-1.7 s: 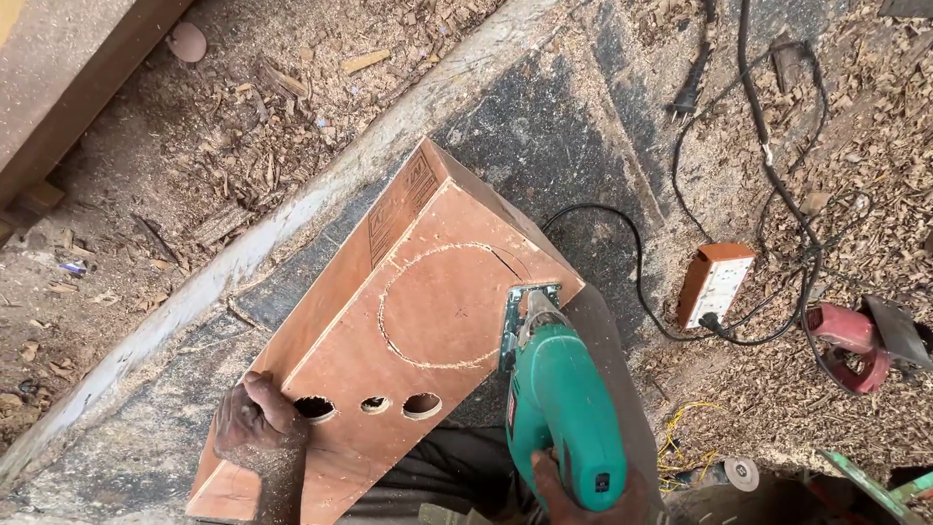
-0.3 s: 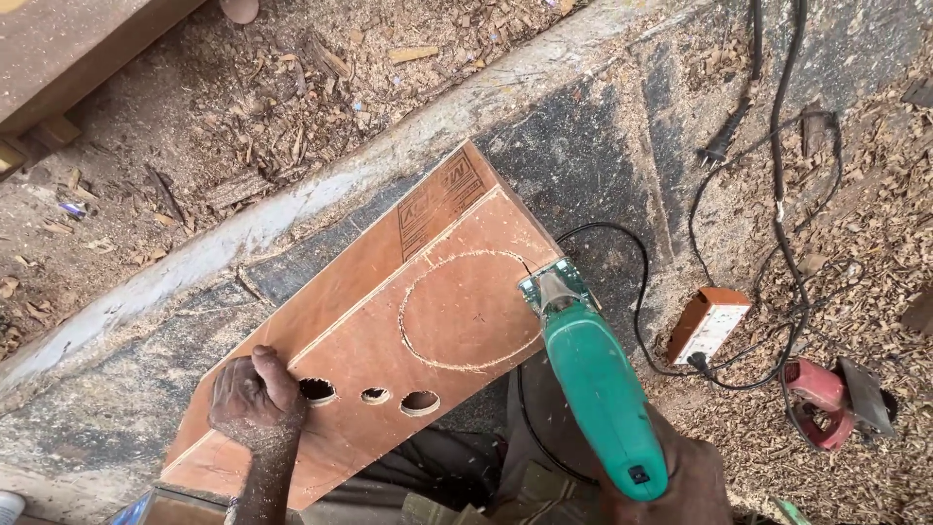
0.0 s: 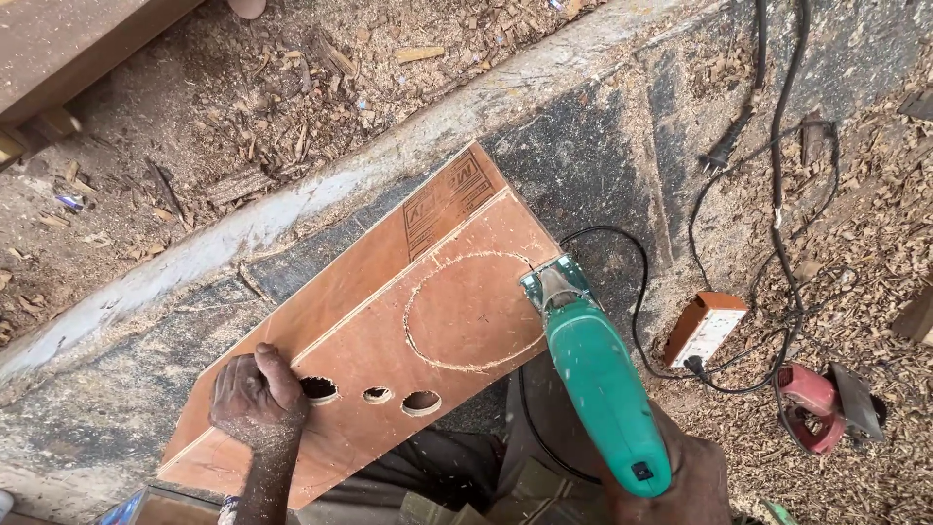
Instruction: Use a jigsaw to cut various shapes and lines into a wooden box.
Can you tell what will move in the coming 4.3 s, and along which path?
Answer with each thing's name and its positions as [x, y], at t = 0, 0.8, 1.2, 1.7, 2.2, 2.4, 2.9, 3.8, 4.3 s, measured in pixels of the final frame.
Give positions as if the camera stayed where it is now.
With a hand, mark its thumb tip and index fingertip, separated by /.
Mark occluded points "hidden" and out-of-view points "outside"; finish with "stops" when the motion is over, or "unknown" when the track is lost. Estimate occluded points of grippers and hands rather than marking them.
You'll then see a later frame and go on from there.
green electric jigsaw: [596, 376] [606, 349] [604, 338] [601, 325] [599, 310] [595, 305] [591, 323] [606, 425] [452, 441]
plywood box with round holes: [379, 338] [367, 334] [361, 333] [358, 334] [360, 332] [357, 333] [369, 360] [423, 298] [425, 291]
left hand: [257, 345]/[270, 375] [266, 341]/[274, 362] [266, 339]/[274, 359] [270, 334]/[278, 350] [277, 329]/[284, 343] [278, 327]/[284, 340] [282, 317]/[285, 334] [279, 349]/[257, 325] [277, 394]/[275, 351]
right hand: [600, 445]/[620, 388] [638, 439]/[638, 369] [627, 424]/[642, 348] [625, 403]/[642, 345] [631, 392]/[637, 334] [627, 380]/[644, 328] [601, 392]/[636, 355] [624, 466]/[595, 452] [466, 492]/[499, 448]

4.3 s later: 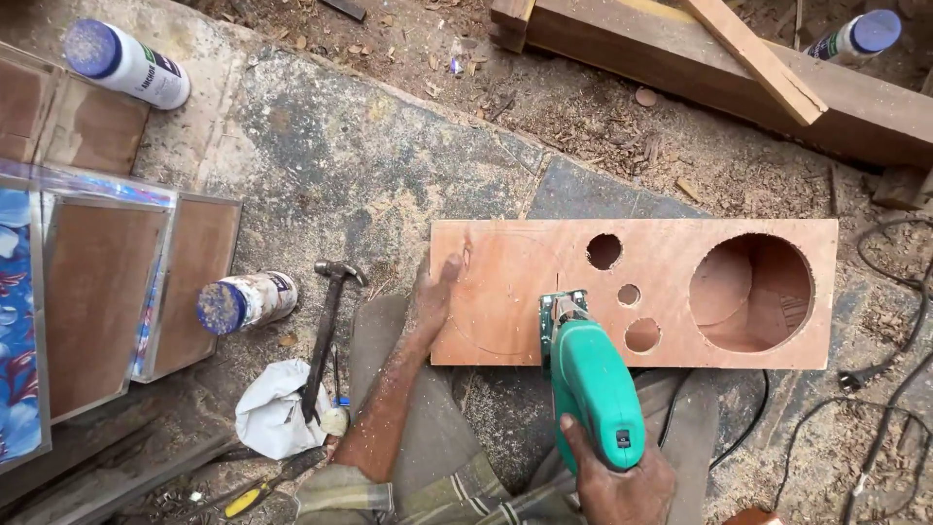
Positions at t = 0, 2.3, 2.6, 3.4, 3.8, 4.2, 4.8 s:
green electric jigsaw: [589, 382] hidden [738, 405] [674, 308] [667, 280] [641, 252] [599, 222]
plywood box with round holes: [630, 293] [548, 223] [552, 221] [538, 221] [515, 223] [505, 227] [489, 243]
left hand: [457, 258]/[446, 245] [439, 254]/[422, 246] [444, 258]/[422, 248] [450, 260]/[420, 248] [447, 259]/[416, 248] [447, 259]/[417, 248] [433, 257]/[423, 247]

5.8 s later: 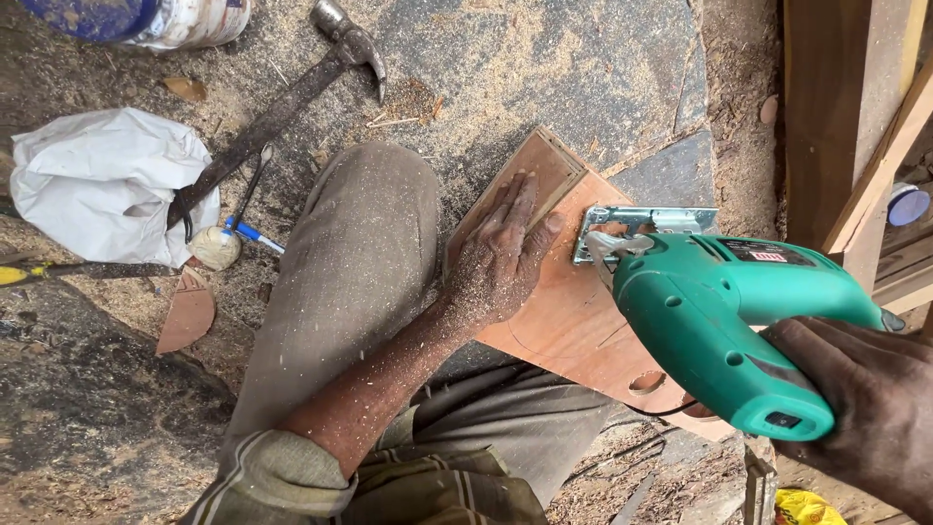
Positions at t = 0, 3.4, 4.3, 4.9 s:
green electric jigsaw: [726, 314] hidden outside [659, 505]
plywood box with round holes: [598, 292] [777, 394] [604, 252] [593, 243]
left hand: [554, 221]/[523, 174] [815, 448]/[794, 378] [712, 187]/[607, 181] [666, 174]/[571, 191]

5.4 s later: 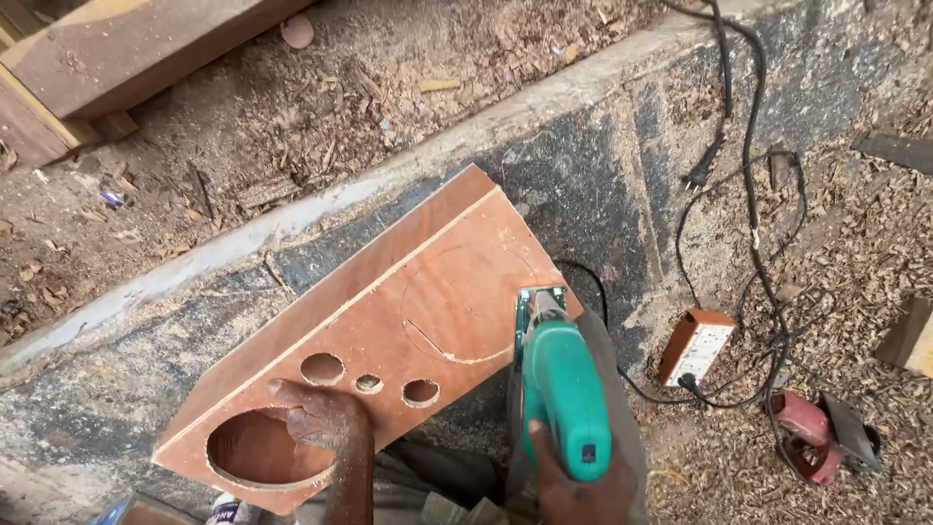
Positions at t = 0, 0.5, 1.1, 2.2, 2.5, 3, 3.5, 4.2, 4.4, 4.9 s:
green electric jigsaw: [560, 386] [571, 367] [572, 345] [571, 315] [572, 313] [577, 305] [575, 287] [570, 265] [556, 261] [541, 262]
plywood box with round holes: [373, 347] [364, 338] [358, 331] [357, 334] [350, 338] [357, 338] [359, 339] [364, 345] stops
left hand: [274, 376]/[320, 392] [268, 370]/[317, 379] [267, 367]/[309, 372] [282, 365]/[323, 381] [276, 369]/[314, 373] [286, 365]/[326, 378] [297, 361]/[336, 385] [312, 357]/[345, 376] [317, 356]/[346, 370] [328, 356]/[350, 369]
right hand: [551, 421]/[590, 394] [561, 409]/[591, 391] [570, 391]/[594, 362] [582, 364]/[601, 344] [599, 372]/[615, 320] [607, 371]/[618, 309] [614, 352]/[612, 291] [634, 344]/[597, 268] [611, 338]/[575, 279] [595, 336]/[562, 280]

